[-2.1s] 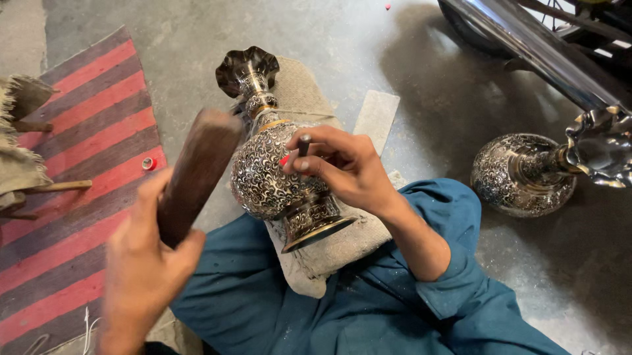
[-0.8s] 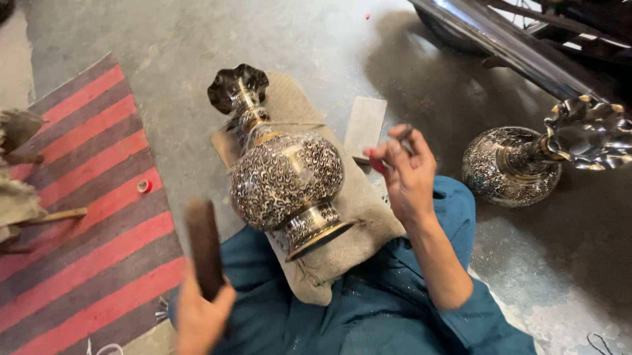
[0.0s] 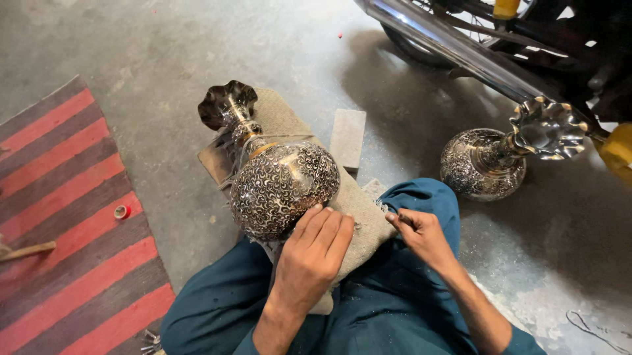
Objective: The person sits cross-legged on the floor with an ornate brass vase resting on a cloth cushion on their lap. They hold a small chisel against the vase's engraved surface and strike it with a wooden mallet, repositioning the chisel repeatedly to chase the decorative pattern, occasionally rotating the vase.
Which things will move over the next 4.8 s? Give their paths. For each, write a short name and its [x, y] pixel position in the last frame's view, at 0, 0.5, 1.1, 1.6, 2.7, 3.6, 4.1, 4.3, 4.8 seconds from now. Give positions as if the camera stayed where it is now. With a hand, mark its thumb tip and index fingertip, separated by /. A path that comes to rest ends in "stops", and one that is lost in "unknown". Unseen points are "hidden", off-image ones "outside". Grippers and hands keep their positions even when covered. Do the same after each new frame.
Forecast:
engraved brass vase: [281, 185] [278, 185] [257, 200] stops
dark wooden mallet stick: [267, 296] [270, 294] [277, 280] [229, 287] [155, 188] [155, 180] [147, 173] [152, 175] [168, 187]
small metal chisel: [400, 218] [421, 193] [307, 181] [281, 180] [274, 180] stops
left hand: [343, 236]/[348, 214] [325, 241]/[333, 230] [276, 282]/[263, 265] [253, 309]/[240, 287] [146, 211]/[155, 144] [147, 198]/[152, 140] [148, 192]/[137, 129] [144, 190]/[145, 134] [169, 228]/[148, 176]
right hand: [385, 212]/[401, 228] [408, 196]/[405, 186] [301, 197]/[297, 178] [276, 192]/[269, 173] [269, 194]/[268, 179] [269, 194]/[270, 181] [267, 193]/[261, 176] [267, 193]/[266, 179] [271, 194]/[262, 174]

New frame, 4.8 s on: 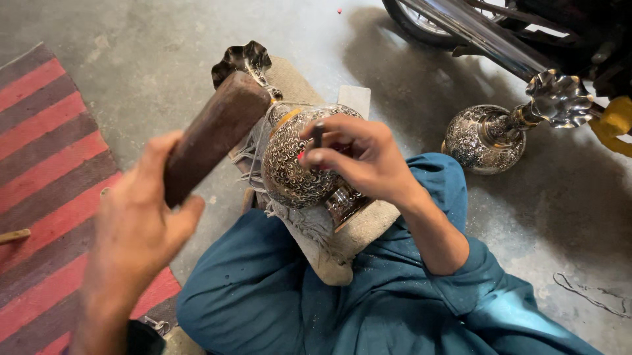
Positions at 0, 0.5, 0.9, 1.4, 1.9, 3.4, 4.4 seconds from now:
dark wooden mallet stick: [202, 148] [217, 169] [205, 191] [233, 259] [222, 207] [194, 120] [194, 124]
small metal chisel: [317, 140] [308, 150] [321, 111] [325, 129] [306, 135] [299, 134] [298, 135]
left hand: [200, 195]/[180, 136] [200, 193]/[192, 132] [205, 223]/[183, 175] [280, 253]/[251, 236] [249, 230]/[226, 211] [187, 168]/[170, 100] [193, 173]/[176, 109]
right hand: [313, 157]/[304, 135] [303, 163]/[296, 144] [319, 126]/[309, 109] [321, 146]/[312, 125] [297, 150]/[295, 130] [297, 150]/[290, 125] [296, 149]/[290, 126]

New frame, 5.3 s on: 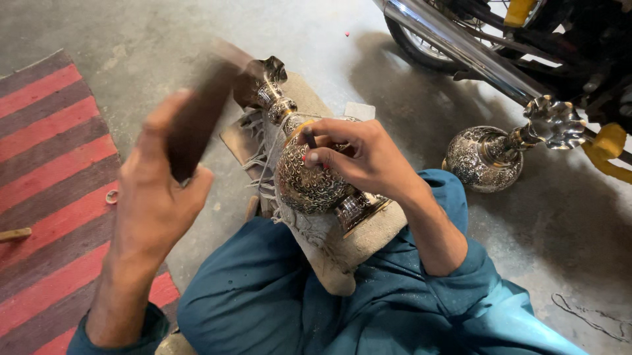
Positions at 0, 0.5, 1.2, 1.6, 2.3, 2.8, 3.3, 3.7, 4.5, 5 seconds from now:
dark wooden mallet stick: [197, 123] [220, 147] [262, 261] [302, 242] [302, 242] [295, 284] [255, 267] [244, 226] [239, 202] [225, 219]
small metal chisel: [312, 143] [312, 143] [410, 137] [415, 145] [418, 143] [327, 157] [316, 160] [313, 160] stops
left hand: [206, 170]/[201, 103] [206, 175]/[209, 108] [279, 285]/[266, 263] [336, 265]/[317, 235] [340, 254]/[357, 211] [308, 303]/[290, 285] [291, 276]/[268, 268] [259, 256]/[220, 223] [229, 235]/[211, 186] [251, 246]/[218, 217]
right hand: [313, 155]/[300, 136] [311, 154]/[302, 135] [405, 143]/[401, 132] [409, 154]/[408, 137] [413, 147]/[413, 135] [338, 169]/[316, 154] [326, 178]/[305, 157] [324, 180]/[312, 166] [322, 178]/[307, 167] [321, 175]/[300, 155]

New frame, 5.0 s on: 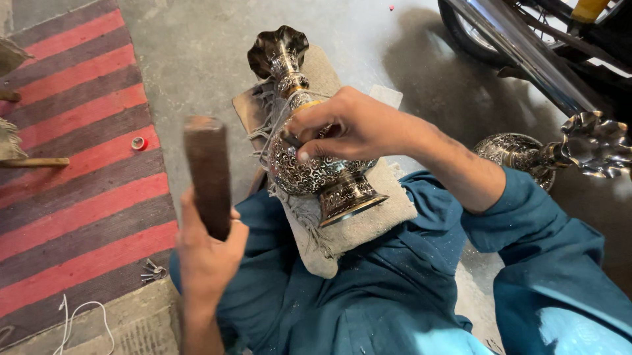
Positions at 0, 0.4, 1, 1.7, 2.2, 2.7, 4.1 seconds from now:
dark wooden mallet stick: [211, 185] [202, 175] [224, 164] [227, 161] [209, 165] [186, 164] [203, 155]
left hand: [233, 215]/[205, 182] [239, 207]/[203, 167] [215, 192]/[194, 137] [218, 193]/[194, 140] [212, 190]/[186, 142] [218, 190]/[183, 141] [219, 183]/[190, 137]

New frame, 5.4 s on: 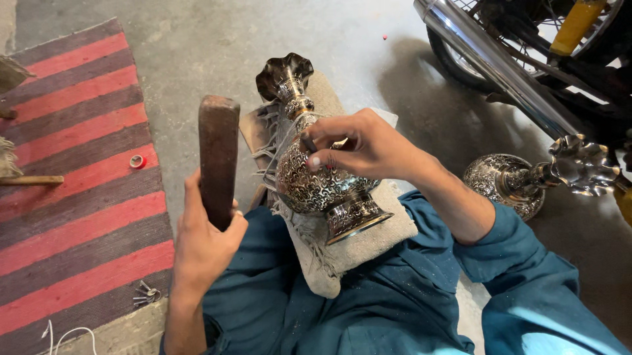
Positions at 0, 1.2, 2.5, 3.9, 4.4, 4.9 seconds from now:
dark wooden mallet stick: [218, 173] [211, 147] [220, 175] [217, 170] [218, 197] [279, 260]
small metal chisel: [310, 146] [309, 145] [313, 153] [315, 154] [346, 108] [421, 161]
left hand: [238, 211]/[211, 168] [219, 183]/[200, 128] [246, 214]/[212, 166] [235, 195]/[205, 148] [234, 222]/[208, 188] [284, 279]/[266, 239]
right hand: [312, 162]/[300, 145] [315, 158]/[300, 144] [320, 174]/[312, 161] [318, 173]/[312, 161] [346, 117]/[337, 108] [422, 165]/[417, 154]

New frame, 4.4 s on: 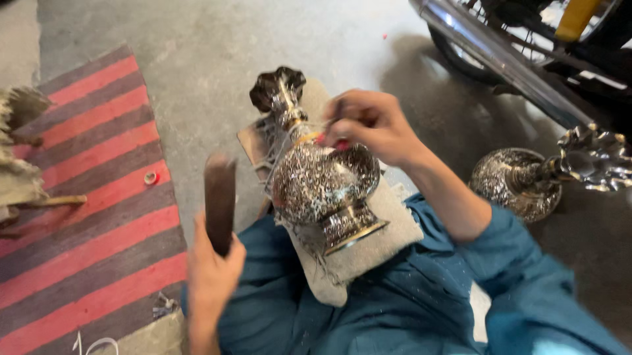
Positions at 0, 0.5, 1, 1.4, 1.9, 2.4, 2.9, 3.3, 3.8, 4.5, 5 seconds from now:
dark wooden mallet stick: [220, 212] [286, 270] [276, 270] [276, 270] [285, 273] [222, 202] [212, 168] [198, 165] [212, 181] [222, 177] [212, 171]
small metal chisel: [335, 118] [420, 164] [452, 193] [386, 178] [300, 175] [300, 172] stops
left hand: [237, 235]/[210, 204] [292, 288]/[272, 249] [381, 234]/[389, 217] [370, 245]/[373, 232] [298, 296]/[287, 282] [230, 235]/[210, 191] [208, 216]/[197, 153] [205, 209]/[188, 151] [201, 201]/[188, 152] [207, 199]/[198, 153] [214, 209]/[192, 156]
right hand: [335, 128]/[326, 119] [421, 169]/[416, 157] [443, 199]/[445, 181] [379, 189]/[380, 170] [300, 190]/[290, 173] [301, 185]/[292, 162] [304, 184]/[296, 162] [303, 183]/[294, 163] [304, 184]/[295, 164] [298, 186]/[290, 164] [298, 185]/[291, 165]

